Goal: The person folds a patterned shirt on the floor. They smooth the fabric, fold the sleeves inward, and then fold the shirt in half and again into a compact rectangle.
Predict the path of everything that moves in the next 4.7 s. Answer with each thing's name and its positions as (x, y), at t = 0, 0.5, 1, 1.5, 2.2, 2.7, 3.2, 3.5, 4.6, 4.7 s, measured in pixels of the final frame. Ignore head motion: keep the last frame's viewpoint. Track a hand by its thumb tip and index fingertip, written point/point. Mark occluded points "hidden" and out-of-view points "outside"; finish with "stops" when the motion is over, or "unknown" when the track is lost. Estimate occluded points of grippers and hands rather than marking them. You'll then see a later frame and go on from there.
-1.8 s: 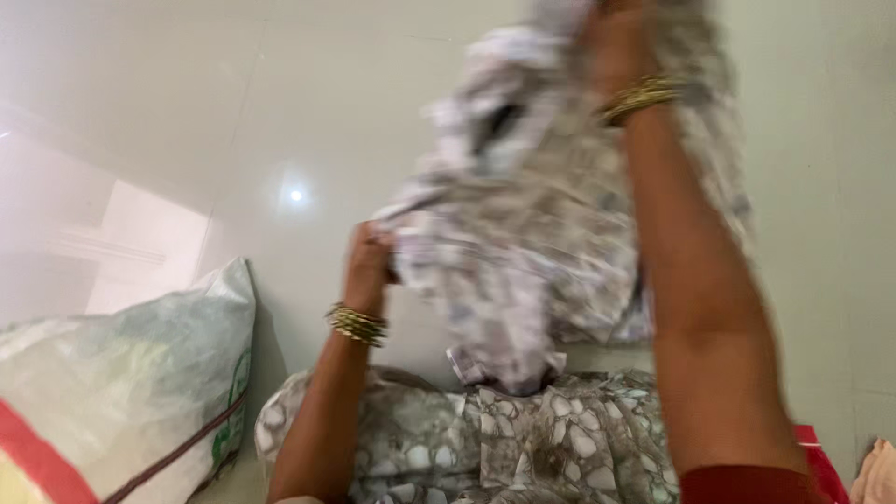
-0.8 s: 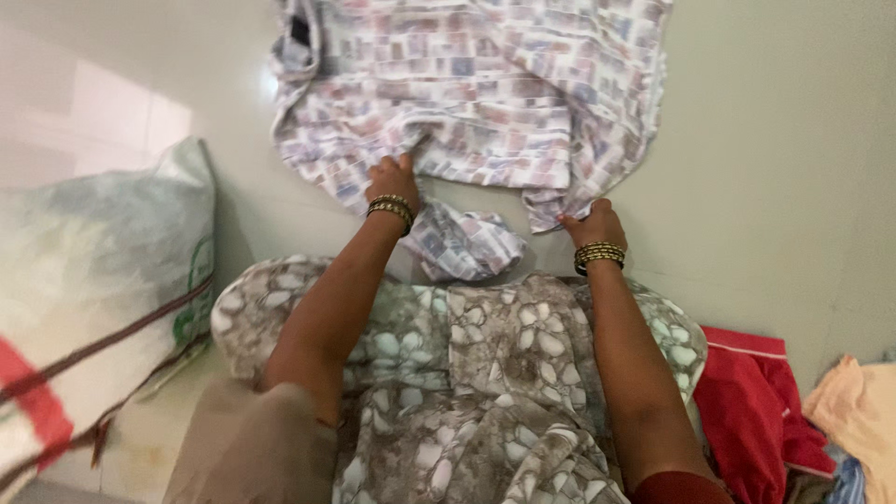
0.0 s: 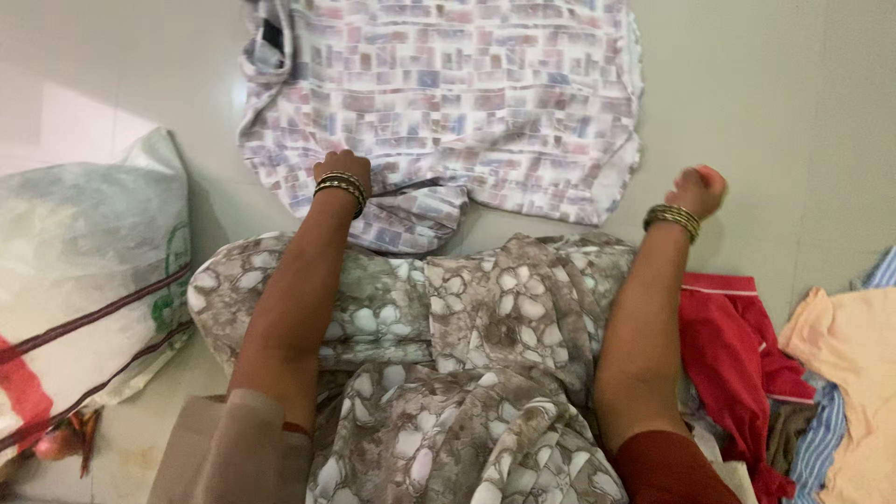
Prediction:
white shirt with pastel block pattern: (445, 81) (463, 97) (456, 69) (452, 57) (454, 60) (464, 83) (452, 83) (452, 89) (445, 89) (451, 93)
left hand: (360, 184)/(358, 174) (442, 222)/(444, 198) (419, 234)/(405, 231) (379, 162)/(376, 148) (364, 176)/(364, 169) (366, 146)/(358, 140) (255, 100)/(245, 87) (249, 99)/(243, 107) (408, 136)/(401, 115) (415, 146)/(403, 130)
right hand: (688, 170)/(701, 167) (587, 198)/(609, 205) (639, 167)/(651, 163) (651, 159)/(660, 155) (640, 168)/(646, 167) (584, 183)/(597, 162) (573, 199)/(606, 132) (582, 193)/(615, 124) (579, 144)/(584, 124) (577, 150)/(580, 135)

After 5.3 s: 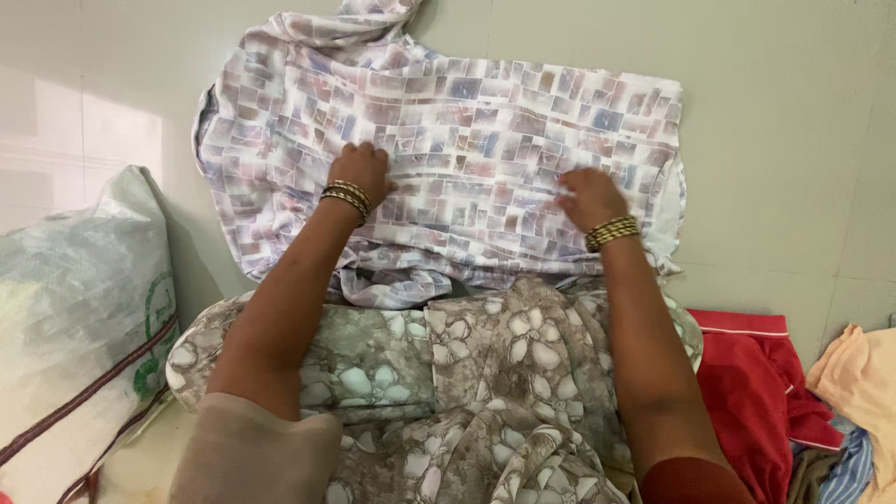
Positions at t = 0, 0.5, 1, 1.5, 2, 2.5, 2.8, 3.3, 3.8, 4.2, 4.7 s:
white shirt with pastel block pattern: (451, 165) (441, 202) (437, 193) (437, 202) (430, 205) (454, 179) (456, 184) (456, 187) (442, 134) (445, 129) (451, 87)
left hand: (394, 188)/(379, 167) (390, 197)/(373, 204) (397, 134)/(414, 121) (384, 133)/(377, 118) (378, 122)/(366, 108) (355, 45)/(352, 38) (338, 20)/(340, 15) (346, 46)/(357, 42) (405, 3)/outside (433, 143)/(402, 80) (431, 91)/(405, 24)
right hand: (557, 202)/(563, 186) (607, 199)/(606, 199) (634, 147)/(647, 135) (636, 207)/(633, 204) (623, 176)/(624, 168) (682, 139)/(686, 126) (692, 167)/(694, 159) (667, 176)/(667, 168) (645, 128)/(702, 90) (530, 216)/(552, 155) (527, 131)/(565, 84)

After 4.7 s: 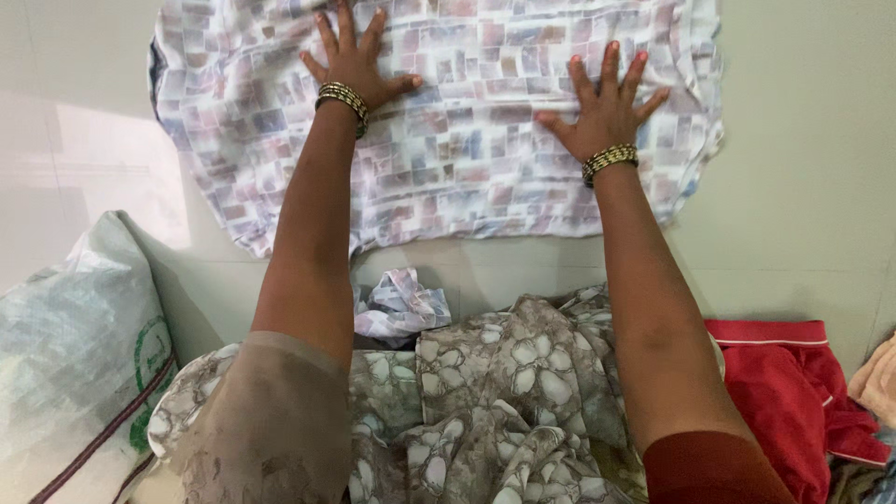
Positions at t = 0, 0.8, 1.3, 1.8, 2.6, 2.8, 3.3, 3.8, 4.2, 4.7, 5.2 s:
white shirt with pastel block pattern: (441, 87) (437, 117) (443, 115) (443, 115) (443, 115) (443, 115) (443, 115) (443, 115) (443, 129) (432, 133) (436, 118)
left hand: (421, 89)/(381, 12) (453, 206)/(426, 166) (504, 183)/(477, 142) (446, 143)/(404, 116) (514, 146)/(487, 94) (501, 148)/(471, 98) (479, 222)/(462, 182) (338, 220)/(289, 199) (284, 237)/(271, 244) (255, 235)/(256, 230) (310, 176)/(314, 172)
right hand: (536, 123)/(578, 58) (500, 191)/(518, 151) (547, 167)/(565, 134) (606, 131)/(648, 107) (576, 101)/(607, 58) (650, 119)/(690, 85) (507, 188)/(527, 152) (538, 195)/(562, 156) (538, 194)/(563, 157) (542, 195)/(566, 159) (418, 167)/(419, 149)

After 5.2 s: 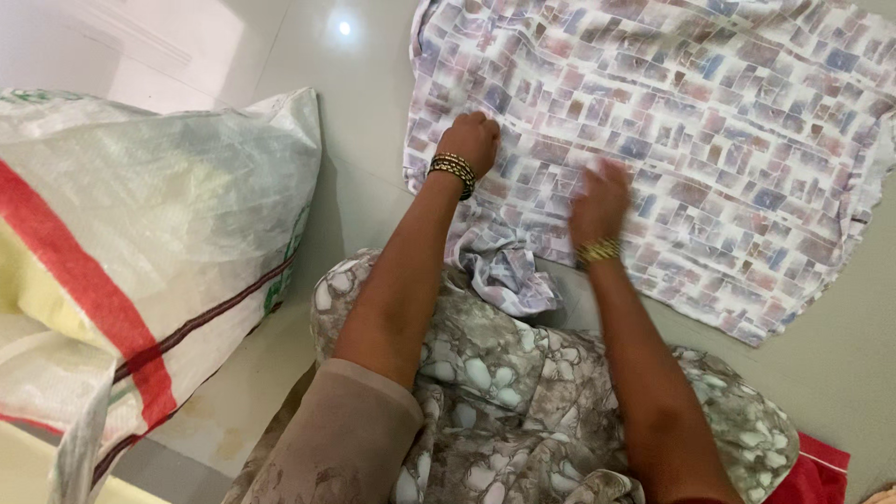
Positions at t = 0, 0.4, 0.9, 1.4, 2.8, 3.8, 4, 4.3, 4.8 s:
left hand: (489, 140)/(491, 138) (465, 141)/(456, 108) (490, 131)/(477, 95) (469, 131)/(450, 94) (539, 157)/(525, 115) (479, 135)/(471, 97) (485, 133)/(479, 98) (489, 138)/(472, 100) (646, 201)/(646, 161)
right hand: (589, 182)/(594, 168) (476, 148)/(486, 113) (475, 136)/(478, 101) (557, 132)/(584, 104) (606, 163)/(630, 131) (515, 153)/(529, 121) (488, 150)/(491, 117) (574, 164)/(601, 133) (633, 196)/(652, 166)

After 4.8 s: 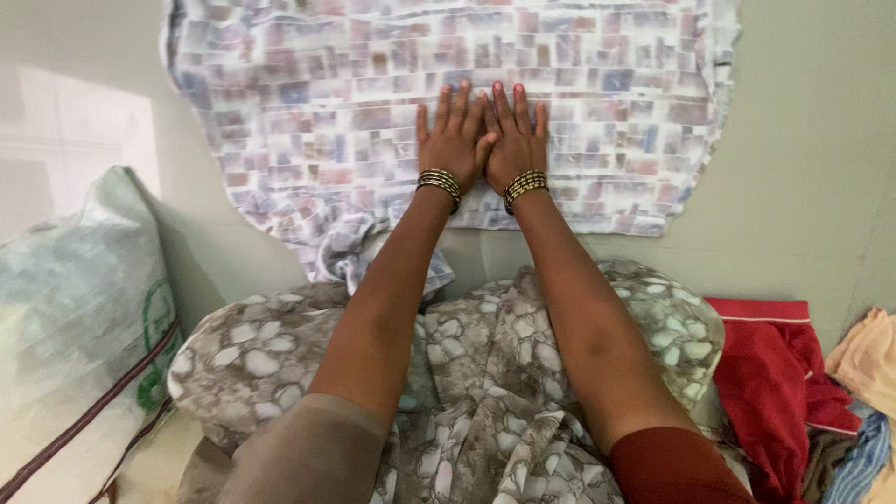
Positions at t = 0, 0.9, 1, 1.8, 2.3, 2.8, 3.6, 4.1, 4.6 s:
white shirt with pastel block pattern: (448, 87) (448, 87) (448, 87) (448, 87) (473, 106) (465, 108) (477, 140) (475, 143) (476, 120)
left hand: (490, 134)/(476, 94) (508, 182)/(500, 143) (501, 194)/(494, 153) (382, 238)/(364, 200) (379, 257)/(357, 226) (417, 226)/(418, 213) (415, 230)/(401, 216) (415, 226)/(390, 209) (527, 158)/(525, 123)
right hand: (482, 133)/(489, 94) (529, 170)/(544, 134) (518, 177)/(540, 141) (616, 224)/(641, 201) (625, 237)/(640, 222) (555, 205)/(553, 195) (573, 228)/(584, 225) (595, 227)/(599, 224) (540, 162)/(549, 124)

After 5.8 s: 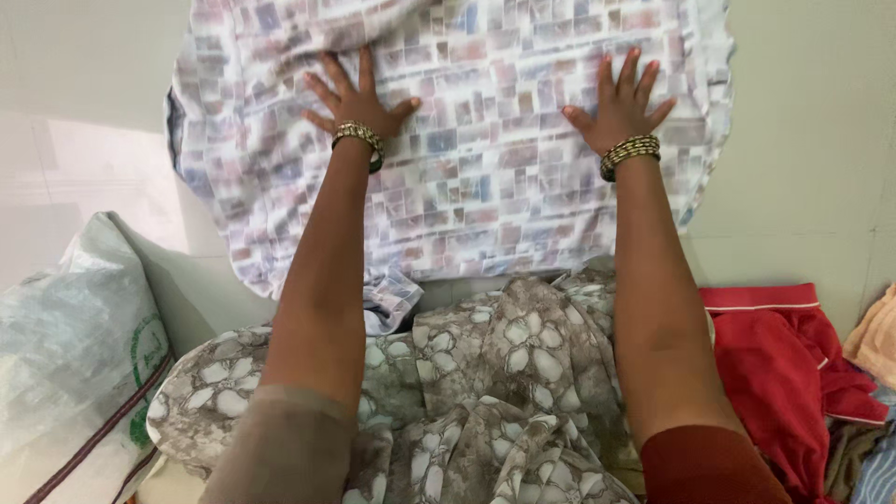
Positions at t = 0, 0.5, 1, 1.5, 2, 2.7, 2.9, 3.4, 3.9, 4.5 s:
white shirt with pastel block pattern: (455, 119) (452, 105) (452, 105) (452, 105) (459, 103) (468, 120) (460, 114) (463, 102) (467, 111) (442, 113)
left hand: (418, 105)/(363, 49) (430, 98)/(398, 46) (432, 173)/(405, 132) (427, 249)/(388, 197) (339, 248)/(314, 219) (314, 266)/(311, 257) (310, 247)/(301, 229) (294, 163)/(283, 151) (292, 137)/(278, 115) (422, 216)/(389, 171)
right hand: (560, 110)/(607, 57) (573, 80)/(600, 43) (615, 140)/(653, 107) (626, 199)/(654, 183) (636, 201)/(663, 208) (682, 216)/(684, 222) (690, 200)/(697, 188) (705, 149)/(706, 136) (681, 140)/(702, 114) (545, 187)/(547, 175)

